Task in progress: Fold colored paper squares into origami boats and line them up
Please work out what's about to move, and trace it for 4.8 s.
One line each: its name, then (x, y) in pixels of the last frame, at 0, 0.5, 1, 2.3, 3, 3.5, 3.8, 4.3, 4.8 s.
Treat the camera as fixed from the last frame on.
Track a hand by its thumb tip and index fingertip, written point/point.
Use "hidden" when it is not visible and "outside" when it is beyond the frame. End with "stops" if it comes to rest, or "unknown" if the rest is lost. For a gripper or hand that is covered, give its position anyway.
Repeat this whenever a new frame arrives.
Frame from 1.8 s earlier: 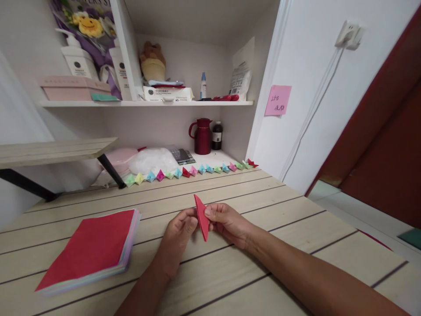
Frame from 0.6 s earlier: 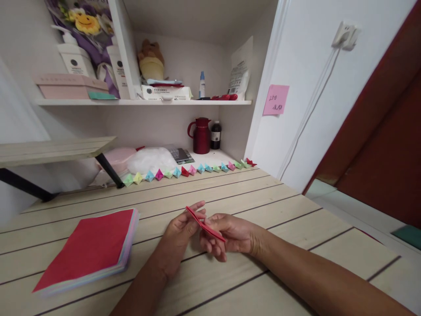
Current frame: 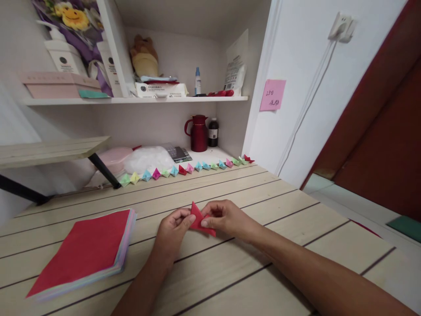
folded red origami paper: (199, 220) (199, 215) (193, 210) (202, 221) (200, 211) (204, 213) (203, 218) (202, 224) (206, 229)
left hand: (198, 216)/(195, 218) (197, 214)/(194, 216) (191, 211)/(192, 208) (200, 216)/(202, 212) (198, 214)/(195, 212) (196, 216)/(189, 208) (190, 214)/(187, 216) (193, 225)/(198, 223) (194, 234)/(203, 234)
right hand: (200, 224)/(203, 220) (201, 215)/(204, 216) (204, 207)/(200, 213) (204, 210)/(202, 220) (206, 215)/(201, 201) (209, 217)/(209, 215) (210, 215)/(208, 212) (209, 220)/(208, 218) (214, 232)/(208, 225)

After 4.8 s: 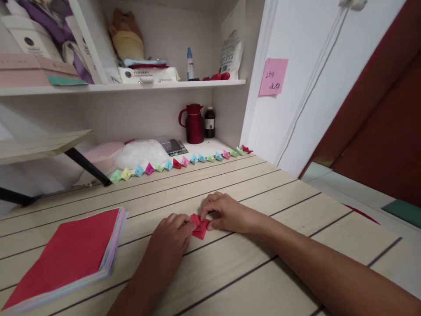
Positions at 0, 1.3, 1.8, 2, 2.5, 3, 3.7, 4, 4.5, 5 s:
left hand: (187, 232)/(197, 232) (194, 235)/(199, 232) (194, 235)/(202, 230) (192, 232)/(196, 222) (192, 233)/(194, 228) (194, 236)/(204, 232) (195, 235)/(199, 230) (195, 235)/(198, 231) (192, 229)/(198, 234) (194, 225)/(194, 232)
right hand: (209, 229)/(202, 223) (209, 230)/(203, 228) (210, 228)/(205, 226) (210, 228)/(206, 227) (210, 228)/(206, 226) (208, 229)/(205, 225) (209, 229)/(198, 225) (209, 230)/(199, 227) (207, 225)/(206, 224) (202, 220)/(207, 220)

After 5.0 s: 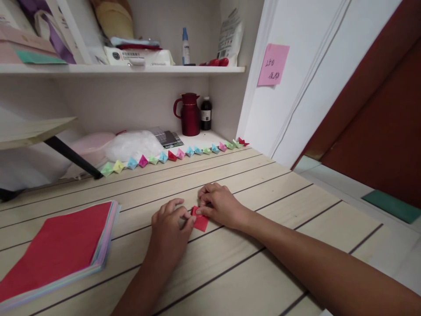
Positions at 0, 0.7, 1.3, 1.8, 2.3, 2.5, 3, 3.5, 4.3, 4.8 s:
folded red origami paper: (199, 219) (198, 220) (198, 217) (198, 217) (196, 217) (196, 219) (197, 231) (181, 213) (187, 219) (176, 222)
left hand: (190, 217)/(190, 223) (187, 213)/(184, 216) (175, 231)/(197, 212) (179, 231)/(191, 213) (178, 237)/(185, 221) (178, 236)/(186, 221) (177, 229)/(185, 215) (186, 214)/(181, 209) (183, 223)/(187, 227) (177, 237)/(182, 222)
right hand: (198, 212)/(202, 212) (196, 212)/(203, 209) (199, 209)/(202, 200) (202, 211)/(199, 200) (197, 208)/(193, 202) (196, 215)/(192, 206) (197, 220)/(199, 218) (186, 206)/(195, 203) (191, 218)/(193, 222) (190, 228)/(184, 217)

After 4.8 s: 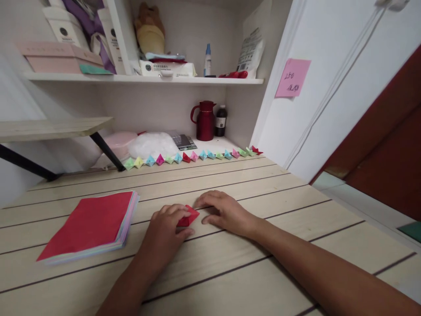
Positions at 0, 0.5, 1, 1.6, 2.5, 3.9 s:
left hand: (189, 230)/(194, 217) (179, 225)/(184, 204) (184, 211)/(176, 192) (185, 215)/(189, 218) (186, 225)/(190, 227) (184, 215)/(185, 210)
right hand: (202, 223)/(197, 212) (199, 214)/(194, 216) (196, 214)/(195, 215) (198, 214)/(197, 216) stops

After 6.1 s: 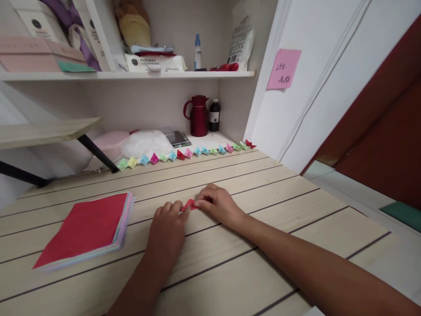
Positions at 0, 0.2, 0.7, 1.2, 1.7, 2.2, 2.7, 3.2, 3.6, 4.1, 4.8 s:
left hand: (180, 218)/(190, 211) (180, 217)/(191, 211) (178, 216)/(190, 207) (180, 211)/(185, 203) (180, 206)/(185, 206) (179, 202)/(182, 207) (180, 201)/(183, 204) (188, 201)/(190, 204) (189, 202)/(190, 206) (189, 200)/(196, 196) (190, 205)/(197, 199)
right hand: (197, 202)/(200, 204) (193, 207)/(197, 202) (196, 208)/(191, 196) (194, 199)/(189, 200) (189, 206)/(188, 204) (191, 203)/(185, 202) (191, 208)/(184, 205) (190, 210)/(187, 203) (189, 215)/(185, 200) (198, 202)/(194, 199) (189, 206)/(181, 202)

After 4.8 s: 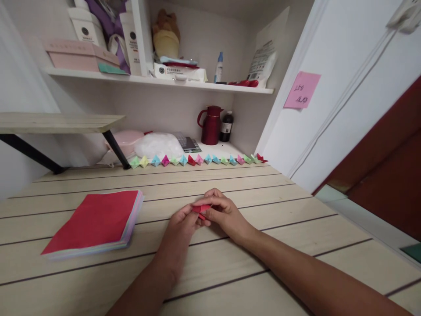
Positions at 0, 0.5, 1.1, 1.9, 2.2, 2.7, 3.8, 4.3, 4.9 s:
folded red origami paper: (202, 211) (205, 209) (203, 202) (198, 207) (195, 205) (203, 212) (205, 217) (206, 206) (202, 204)
left hand: (205, 210)/(211, 205) (207, 210)/(209, 206) (202, 205)/(199, 211) (197, 202)/(198, 211) (194, 201)/(198, 216) (204, 204)/(204, 223) (204, 209)/(202, 220) (204, 210)/(201, 212) (199, 208)/(196, 211)
right hand: (203, 211)/(195, 206) (204, 211)/(198, 202) (215, 195)/(202, 202) (205, 213)/(202, 221) (213, 203)/(196, 224) (206, 215)/(199, 227) (206, 205)/(209, 221) (211, 196)/(208, 211) (205, 210)/(203, 200)

